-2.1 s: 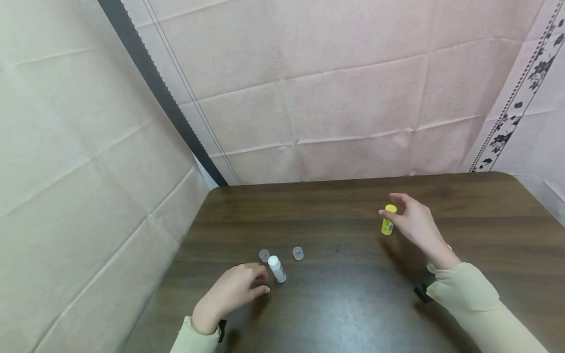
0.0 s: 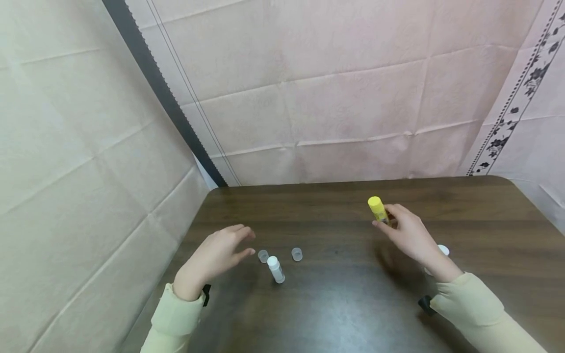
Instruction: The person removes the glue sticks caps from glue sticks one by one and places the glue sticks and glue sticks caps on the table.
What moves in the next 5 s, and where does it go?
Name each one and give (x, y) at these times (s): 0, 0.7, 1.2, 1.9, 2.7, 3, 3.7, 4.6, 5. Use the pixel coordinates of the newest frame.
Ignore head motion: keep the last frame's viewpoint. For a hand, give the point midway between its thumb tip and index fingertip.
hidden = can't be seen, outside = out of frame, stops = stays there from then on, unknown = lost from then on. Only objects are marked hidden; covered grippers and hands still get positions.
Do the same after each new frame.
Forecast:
yellow glue stick: (380, 215) (361, 221) (359, 223) (357, 226) (353, 228) (353, 227) (355, 231) (353, 232) (365, 226)
yellow glue stick cap: (375, 203) (342, 210) (341, 216) (339, 220) (334, 221) (330, 222) (329, 226) (322, 222) (305, 205)
left hand: (251, 247) (308, 209) (335, 217) (332, 221) (328, 224) (328, 229) (328, 234) (321, 229) (305, 211)
right hand: (374, 217) (353, 223) (351, 226) (348, 229) (346, 231) (347, 230) (349, 234) (349, 235) (360, 231)

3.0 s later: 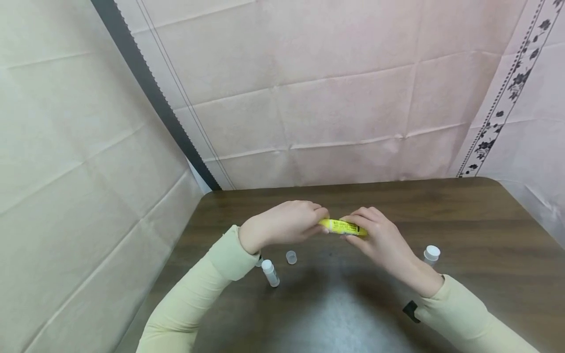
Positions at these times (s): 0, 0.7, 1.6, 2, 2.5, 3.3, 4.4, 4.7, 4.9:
yellow glue stick: (346, 228) (348, 232) (346, 233) (358, 227) (365, 229) (389, 231) (409, 232) (420, 232) (430, 232)
yellow glue stick cap: (324, 224) (322, 228) (315, 224) (298, 207) (283, 196) (220, 221) (233, 269) (233, 274) (233, 275)
left hand: (322, 230) (322, 235) (314, 230) (298, 213) (286, 200) (220, 225) (235, 272) (233, 276) (233, 276)
right hand: (341, 232) (342, 235) (343, 236) (353, 232) (360, 233) (382, 236) (402, 238) (413, 237) (420, 238)

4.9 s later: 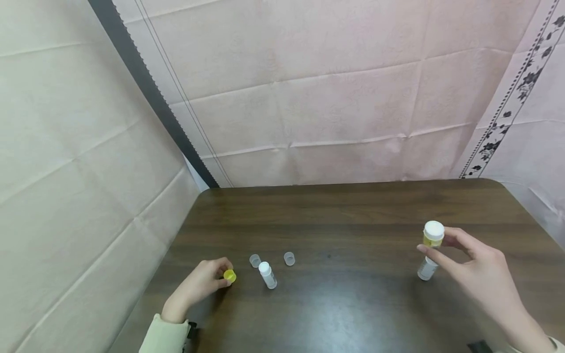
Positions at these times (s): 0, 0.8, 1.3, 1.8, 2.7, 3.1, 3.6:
yellow glue stick: (433, 238) (423, 281) (423, 284) (427, 284) stops
left hand: (229, 278) (230, 277) (230, 277) (230, 278) (231, 280) (230, 282) (226, 254)
right hand: (422, 245) (413, 282) (412, 287) (416, 289) (433, 292) (461, 301) (463, 268)

